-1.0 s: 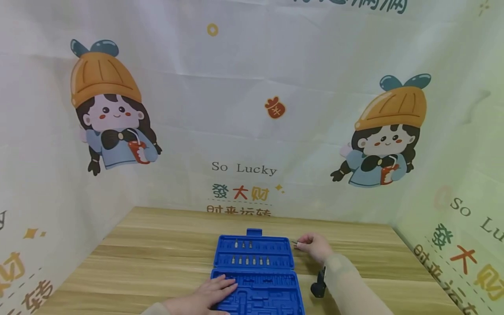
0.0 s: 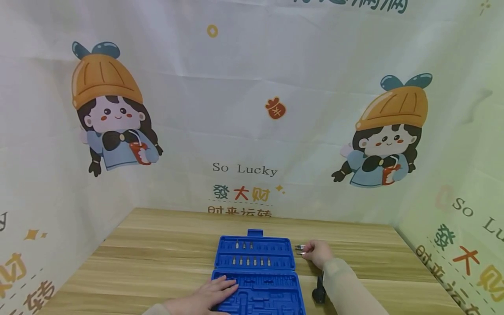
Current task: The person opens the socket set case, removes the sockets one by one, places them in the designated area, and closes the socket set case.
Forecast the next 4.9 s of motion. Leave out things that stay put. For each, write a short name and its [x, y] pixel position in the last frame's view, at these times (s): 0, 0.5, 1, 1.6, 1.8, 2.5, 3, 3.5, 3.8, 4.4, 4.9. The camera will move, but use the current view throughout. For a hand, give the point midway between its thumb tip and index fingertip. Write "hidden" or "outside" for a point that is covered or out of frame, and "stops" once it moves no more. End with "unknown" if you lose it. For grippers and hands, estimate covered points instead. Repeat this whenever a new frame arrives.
silver bit socket: [251, 246] [251, 246] [251, 246] [251, 246] [251, 246] [251, 246] [251, 245] [252, 243] [253, 242] [256, 235] [274, 235]
right hand: [295, 248] [295, 244] [266, 234] [245, 239] [245, 239] [246, 239] [245, 239] [245, 238] [246, 237] [249, 232] [266, 232]

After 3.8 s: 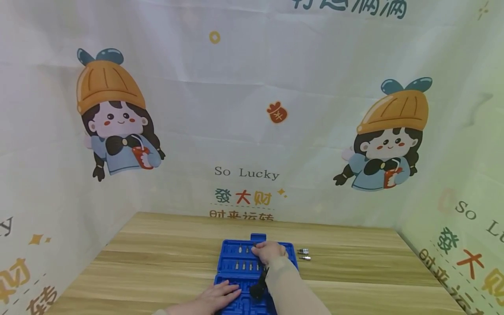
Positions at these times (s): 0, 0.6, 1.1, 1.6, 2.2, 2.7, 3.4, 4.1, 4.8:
silver bit socket: [255, 246] [258, 239] [276, 239] [296, 246] [306, 261] stops
right hand: [248, 241] [251, 236] [268, 235] [289, 241] [299, 253] [299, 254] [296, 244] [259, 236] [242, 244]

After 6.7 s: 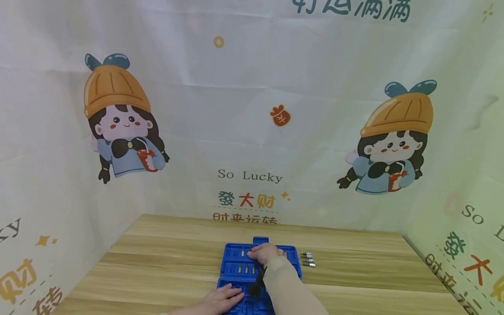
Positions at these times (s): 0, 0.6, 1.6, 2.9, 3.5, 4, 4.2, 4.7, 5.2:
silver bit socket: [250, 251] [252, 247] [282, 248] [310, 268] stops
right hand: [244, 245] [246, 242] [273, 244] [303, 261] [299, 252] [258, 243] [248, 244] [240, 247] [238, 246]

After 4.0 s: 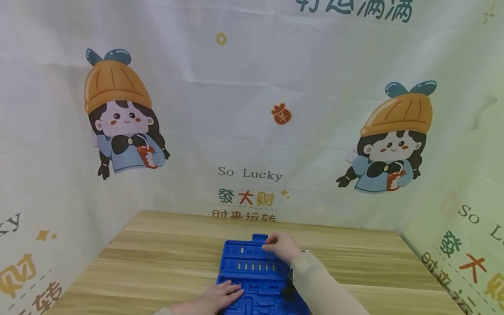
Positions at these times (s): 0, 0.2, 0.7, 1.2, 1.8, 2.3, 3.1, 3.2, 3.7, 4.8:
silver bit socket: [242, 250] [242, 250] [242, 250] [242, 249] [242, 248] [242, 248] [244, 244] [244, 243] [257, 240] [308, 266]
right hand: [258, 240] [248, 241] [239, 244] [237, 243] [237, 244] [238, 243] [238, 241] [238, 240] [249, 237] [301, 255]

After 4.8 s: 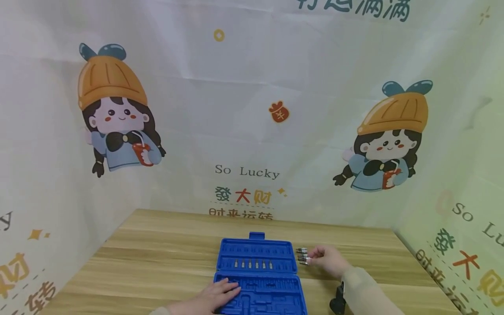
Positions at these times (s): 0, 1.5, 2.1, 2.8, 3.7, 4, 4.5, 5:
blue socket set case: [257, 275] [257, 275] [257, 269] hidden [255, 264] stops
silver bit socket: [271, 266] [271, 266] [271, 266] [267, 252] [268, 251] [268, 249] [270, 246] [285, 245]
left hand: [232, 291] [232, 291] [234, 280] unknown
right hand: [297, 253] [301, 259] [285, 247] [262, 245] [261, 245] [261, 244] [262, 240] [275, 241]

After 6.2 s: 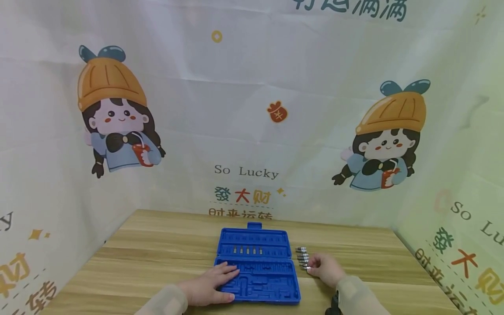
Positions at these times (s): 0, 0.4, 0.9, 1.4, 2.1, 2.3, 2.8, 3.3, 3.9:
right hand: [299, 261] [300, 260] [298, 253] [265, 241] [254, 244] stops

